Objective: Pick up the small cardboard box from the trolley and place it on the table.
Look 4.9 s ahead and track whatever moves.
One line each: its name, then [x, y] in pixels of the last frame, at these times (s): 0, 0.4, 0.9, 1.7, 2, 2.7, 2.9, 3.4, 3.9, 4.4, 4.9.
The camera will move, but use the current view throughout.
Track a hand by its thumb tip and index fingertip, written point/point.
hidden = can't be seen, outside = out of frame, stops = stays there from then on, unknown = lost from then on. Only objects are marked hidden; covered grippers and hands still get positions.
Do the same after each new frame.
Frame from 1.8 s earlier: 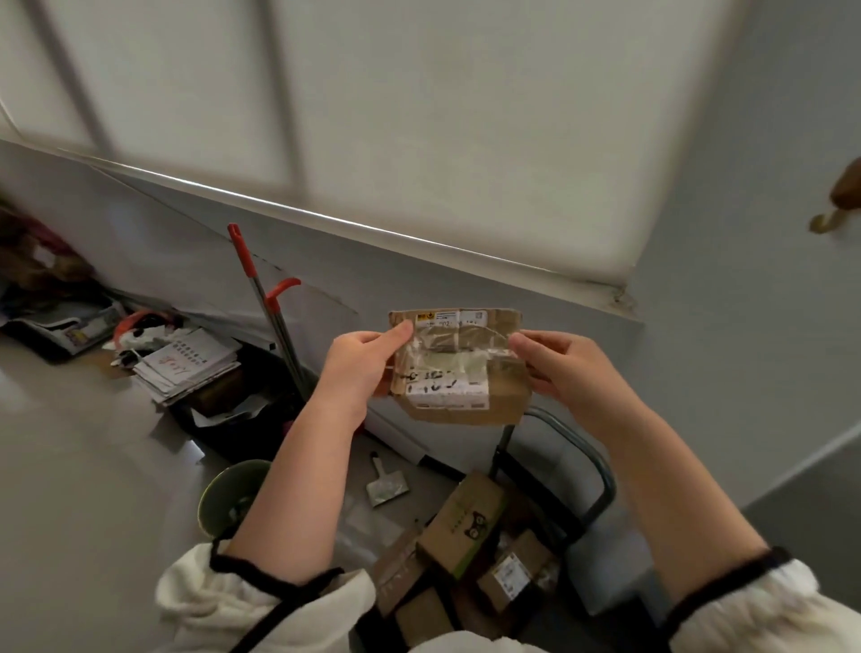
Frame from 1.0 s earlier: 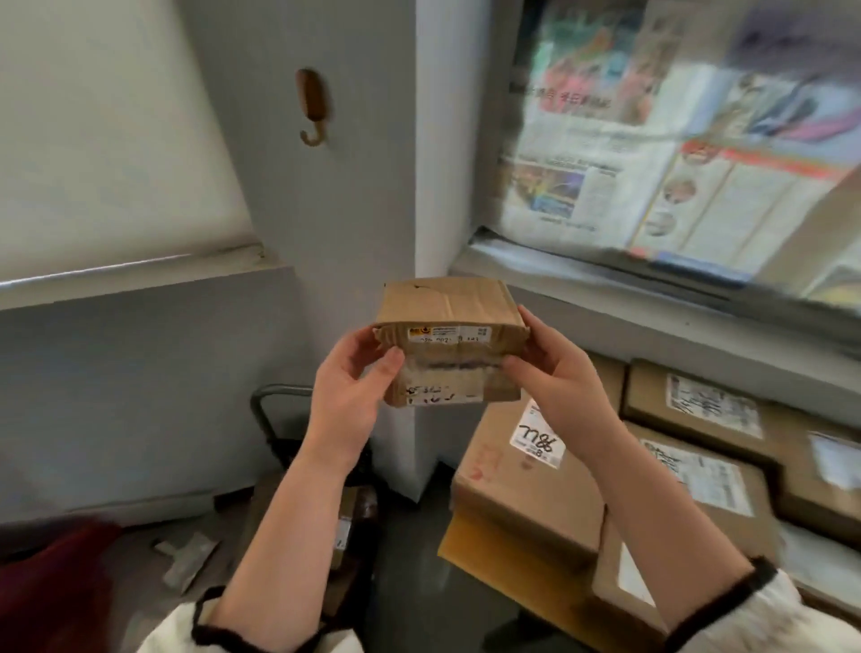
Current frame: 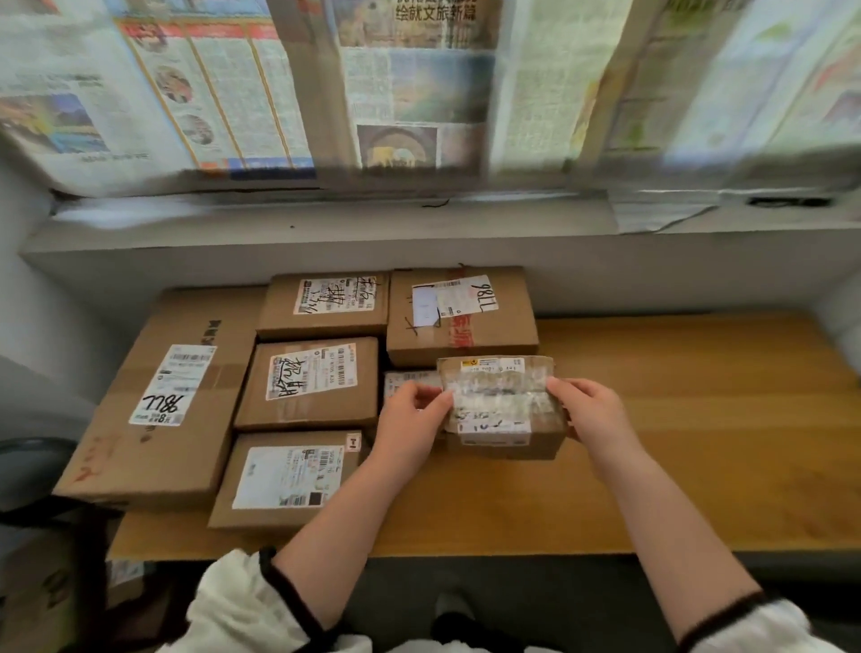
small tape-wrapped cardboard box: [499, 404] [511, 400] [502, 399] [527, 389] [527, 389] hidden hidden hidden hidden hidden hidden
narrow cardboard box with white and yellow label: [125, 576] [125, 576] [125, 576] [125, 576] [125, 576] [125, 576] [125, 576] [125, 576] [124, 555] [142, 554] outside
left hand: [449, 392]/[442, 392] [477, 388]/[471, 381] [473, 396]/[461, 384] [380, 393]/[365, 368] [199, 466]/[141, 435] outside outside outside [53, 609]/[77, 609] [71, 606]/[98, 595] outside
right hand: [547, 380]/[542, 382] [551, 384]/[544, 384] [538, 384]/[536, 379] [472, 349]/[478, 322] [304, 416]/[298, 362] outside outside outside/[12, 533] [105, 526]/[114, 516] [121, 528]/[127, 519] outside

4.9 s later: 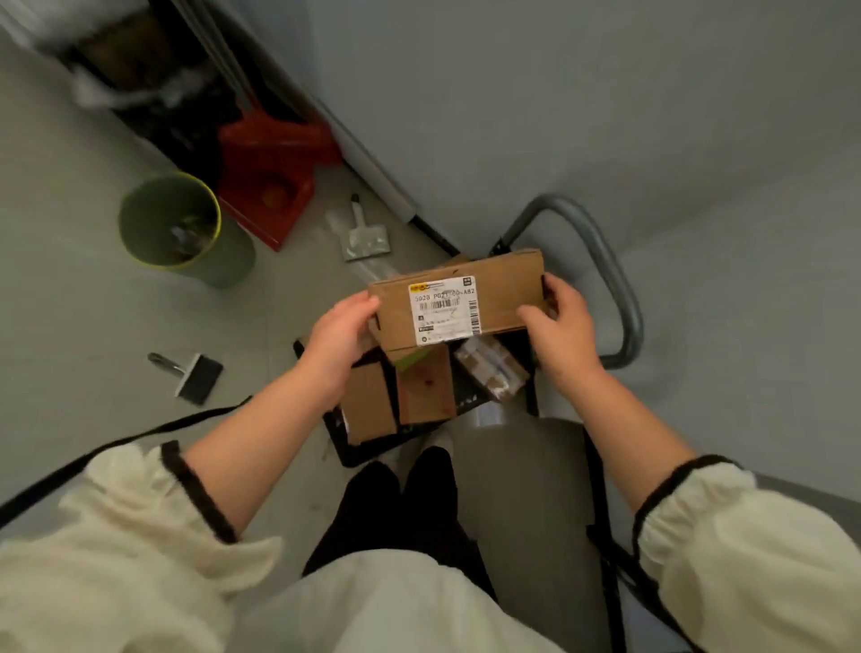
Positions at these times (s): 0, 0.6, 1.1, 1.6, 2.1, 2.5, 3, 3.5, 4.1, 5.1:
narrow cardboard box with white and yellow label: [457, 303] hidden hidden hidden hidden hidden hidden hidden hidden outside

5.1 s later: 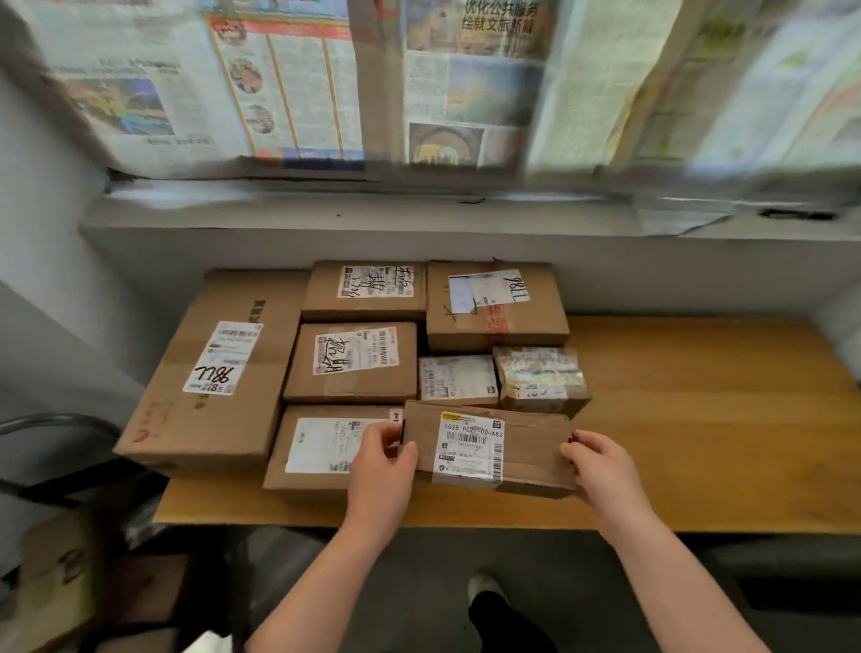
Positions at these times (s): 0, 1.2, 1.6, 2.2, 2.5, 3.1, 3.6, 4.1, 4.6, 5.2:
narrow cardboard box with white and yellow label: [488, 448] [488, 437] [483, 440] [447, 472] hidden hidden hidden hidden hidden hidden
cardboard box with cat logo and green stripe: [57, 577] [57, 577] [57, 577] [57, 577] [57, 577] [57, 577] [60, 576] [101, 563] outside outside
left hand: [413, 438]/[404, 423] [453, 467]/[434, 445] [453, 472]/[441, 445] [86, 565]/[41, 524] outside outside outside [25, 629]/[43, 634] outside unknown
right hand: [563, 441]/[562, 428] [537, 440]/[537, 433] [542, 432]/[540, 428] [239, 486]/[210, 414] [53, 583]/[18, 514] outside [41, 529]/[46, 520] [48, 530]/[67, 515] outside outside

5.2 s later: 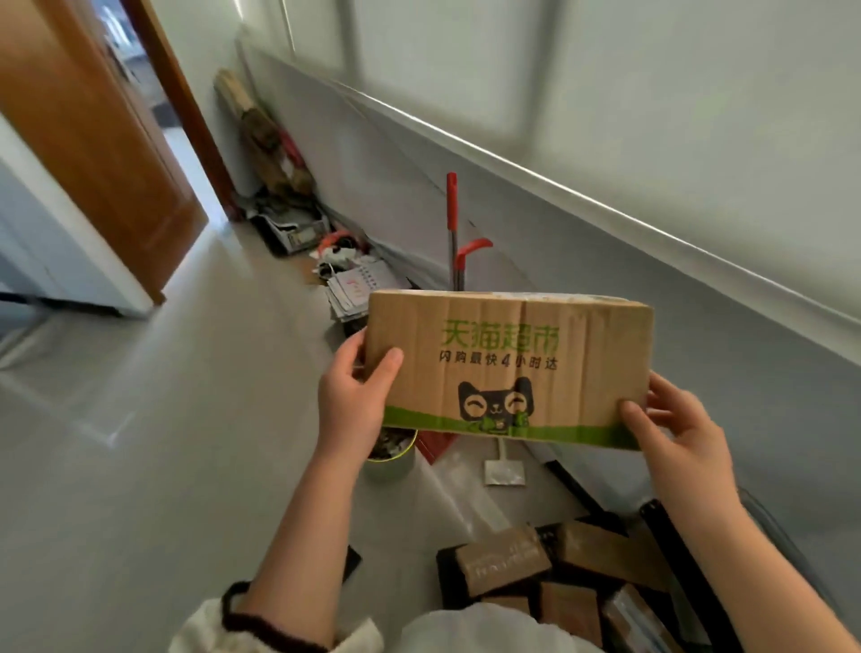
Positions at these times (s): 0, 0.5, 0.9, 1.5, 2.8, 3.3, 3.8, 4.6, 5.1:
cardboard box with cat logo and green stripe: [507, 368] [532, 318] [524, 294] [478, 303] [526, 324] [538, 335] [491, 322] [546, 366] [612, 475]
left hand: [398, 348]/[384, 327] [506, 332]/[488, 289] [394, 301]/[381, 271] [354, 326]/[350, 313] [346, 280]/[381, 299] [386, 306]/[406, 299] [345, 330]/[365, 327] [359, 329]/[397, 326] [465, 435]/[460, 394]
right hand: [622, 404]/[638, 364] [578, 420]/[572, 402] [640, 363]/[648, 330] [620, 369]/[626, 321] [660, 406]/[645, 386] [654, 427]/[635, 397] [666, 379]/[644, 346] [800, 408]/[753, 405] [828, 581]/[849, 529]

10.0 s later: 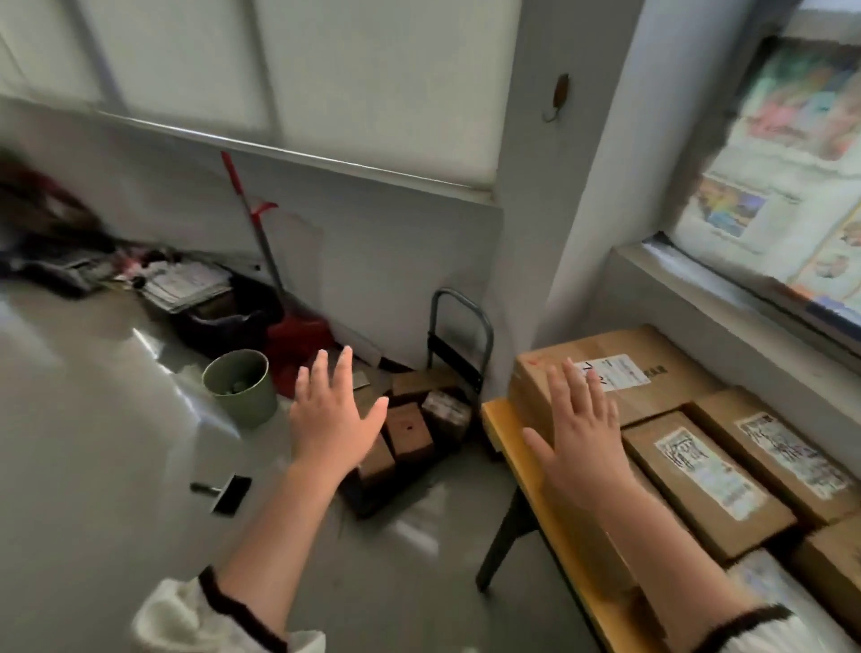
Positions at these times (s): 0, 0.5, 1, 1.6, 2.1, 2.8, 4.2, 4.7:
long taped cardboard box marked 7786: hidden [355, 406] [355, 406] [350, 404] [352, 411] [299, 300] [182, 164] [182, 161]
left hand: [382, 394]/[341, 345] [327, 337]/[297, 310] [313, 338]/[292, 327] [324, 415]/[320, 421] [327, 418]/[329, 427] [252, 315]/[257, 314] [98, 186]/[114, 186] [93, 181]/[112, 182]
right hand: [519, 421]/[552, 357] [416, 332]/[430, 296] [383, 327]/[392, 315] [369, 381]/[373, 382] [368, 391]/[371, 393] [325, 291]/[325, 279] [246, 158]/[233, 145] [258, 151]/[248, 159]

